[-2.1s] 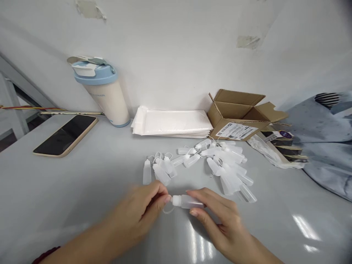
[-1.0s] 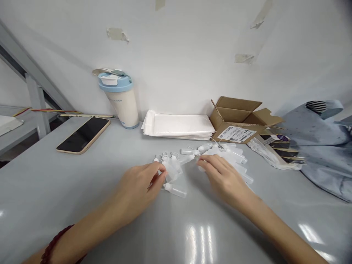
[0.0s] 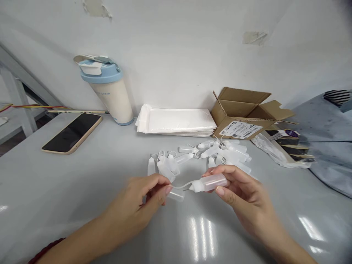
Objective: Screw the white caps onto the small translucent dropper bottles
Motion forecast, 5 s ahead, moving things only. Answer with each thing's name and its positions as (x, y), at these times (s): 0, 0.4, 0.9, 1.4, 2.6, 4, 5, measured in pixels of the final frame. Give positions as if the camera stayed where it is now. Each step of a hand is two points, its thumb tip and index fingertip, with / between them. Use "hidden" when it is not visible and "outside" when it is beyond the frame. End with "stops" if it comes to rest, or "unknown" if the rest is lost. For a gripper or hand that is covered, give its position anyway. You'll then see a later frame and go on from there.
small translucent dropper bottle: (209, 183) (207, 185) (205, 189) (203, 191) (199, 195) (199, 197) (161, 223)
left hand: (170, 185)/(169, 200) (173, 193)/(175, 203) stops
right hand: (216, 187)/(212, 175) (213, 188)/(210, 177) (210, 193)/(206, 182) (208, 195)/(203, 185) (203, 202)/(196, 189) (204, 203)/(197, 190) (188, 164)/(176, 162)

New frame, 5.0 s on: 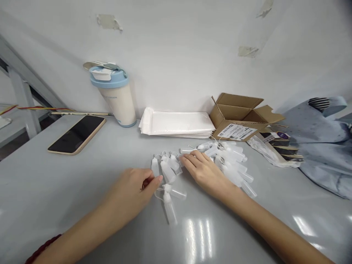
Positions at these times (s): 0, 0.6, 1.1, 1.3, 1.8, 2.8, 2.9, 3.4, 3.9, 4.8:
small translucent dropper bottle: (183, 159) (212, 169) (207, 184) (207, 185) (204, 188) (205, 191) (204, 191) (202, 193) stops
left hand: (159, 177)/(142, 192) (172, 182)/(170, 191) (175, 181)/(175, 193) (174, 182)/(175, 193) (176, 193)/(184, 196) (176, 196)/(183, 202) (176, 198)/(184, 204) (174, 196)/(182, 201) (174, 196)/(184, 199) (174, 198)/(184, 198)
right hand: (189, 163)/(179, 162) (213, 175)/(214, 167) (207, 192)/(209, 181) (206, 191)/(207, 182) (205, 193)/(204, 183) (204, 196)/(202, 187) (204, 197)/(202, 187) (201, 198)/(198, 188) (202, 200)/(199, 190) (201, 202)/(199, 190)

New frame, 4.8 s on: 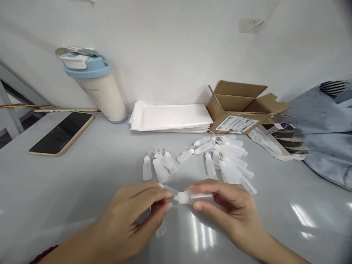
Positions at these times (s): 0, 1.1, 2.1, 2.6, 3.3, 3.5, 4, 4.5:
small translucent dropper bottle: (195, 197) (191, 200) (172, 205) stops
small translucent dropper bottle: (203, 148) (203, 148) (202, 150) (203, 158) (194, 195) (195, 200) (194, 204) (194, 206)
left hand: (164, 202)/(175, 201) (166, 203)/(172, 211) (160, 187)/(164, 183) (162, 187)/(166, 183) (164, 197)/(171, 200) (167, 193)/(171, 206) (171, 192)/(165, 214) (171, 195)/(162, 222)
right hand: (194, 206)/(191, 193) (188, 206)/(185, 197) (211, 162)/(198, 156) (208, 162)/(196, 154) (196, 203)/(183, 189) (195, 208)/(183, 193) (194, 211)/(183, 197) (194, 213)/(183, 201)

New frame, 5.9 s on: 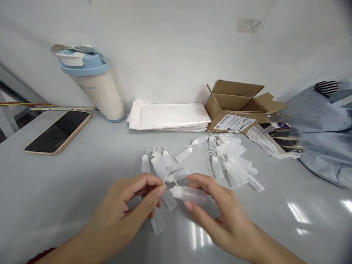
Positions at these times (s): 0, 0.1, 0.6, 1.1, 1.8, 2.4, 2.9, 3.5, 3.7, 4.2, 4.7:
small translucent dropper bottle: (190, 194) (187, 188) (190, 193) (189, 195) (190, 194) (190, 194) (189, 198) (190, 194) (186, 193) (171, 189) (171, 189)
small translucent dropper bottle: (183, 154) (183, 154) (183, 154) (183, 154) (183, 154) (183, 154) (183, 154) (183, 154) (183, 154) (182, 156) (201, 163)
left hand: (164, 185)/(161, 203) (162, 183)/(159, 198) (166, 188)/(161, 211) (165, 189)/(164, 207) (161, 188)/(161, 203) (161, 188)/(161, 204) (161, 195)/(166, 199) (159, 188)/(164, 193) (163, 187)/(160, 205) (147, 176)/(143, 187) (151, 178)/(151, 185)
right hand: (189, 203)/(184, 184) (192, 198)/(185, 183) (194, 201)/(184, 190) (194, 203)/(183, 189) (195, 203)/(186, 189) (195, 203)/(187, 189) (193, 207)/(184, 192) (193, 201)/(185, 188) (190, 203)/(182, 187) (194, 164)/(180, 155) (205, 166)/(193, 157)

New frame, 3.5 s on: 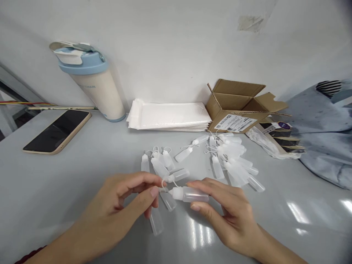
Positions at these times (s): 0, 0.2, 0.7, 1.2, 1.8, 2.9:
small translucent dropper bottle: (190, 194) (186, 193) (171, 189) stops
small translucent dropper bottle: (183, 154) (183, 154) (182, 156) (201, 163) (202, 180) (196, 187)
left hand: (158, 188)/(164, 193) (163, 187)/(160, 205) (147, 176)/(142, 187) (151, 179)/(151, 185) (161, 187)/(166, 181) (160, 190)/(166, 192)
right hand: (194, 202)/(186, 188) (191, 203)/(182, 187) (194, 164)/(180, 155) (205, 167)/(193, 157) (204, 185)/(208, 178) (200, 193)/(201, 184)

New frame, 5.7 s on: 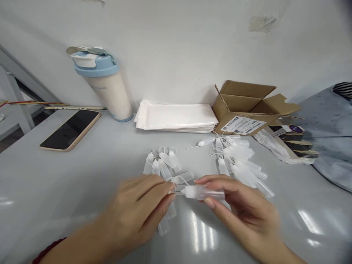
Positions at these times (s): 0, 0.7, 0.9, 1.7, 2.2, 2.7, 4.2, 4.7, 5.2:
small translucent dropper bottle: (204, 192) (198, 195) (203, 193) (200, 197) (199, 186) (199, 194) (203, 202) (202, 205) (193, 194)
right hand: (207, 198)/(203, 189) (202, 201)/(201, 187) (209, 192)/(207, 184) (204, 197)/(203, 191) (206, 190)/(201, 179) (207, 197)/(201, 188) (207, 198)/(200, 202) (203, 198)/(198, 209) (203, 185)/(202, 196)

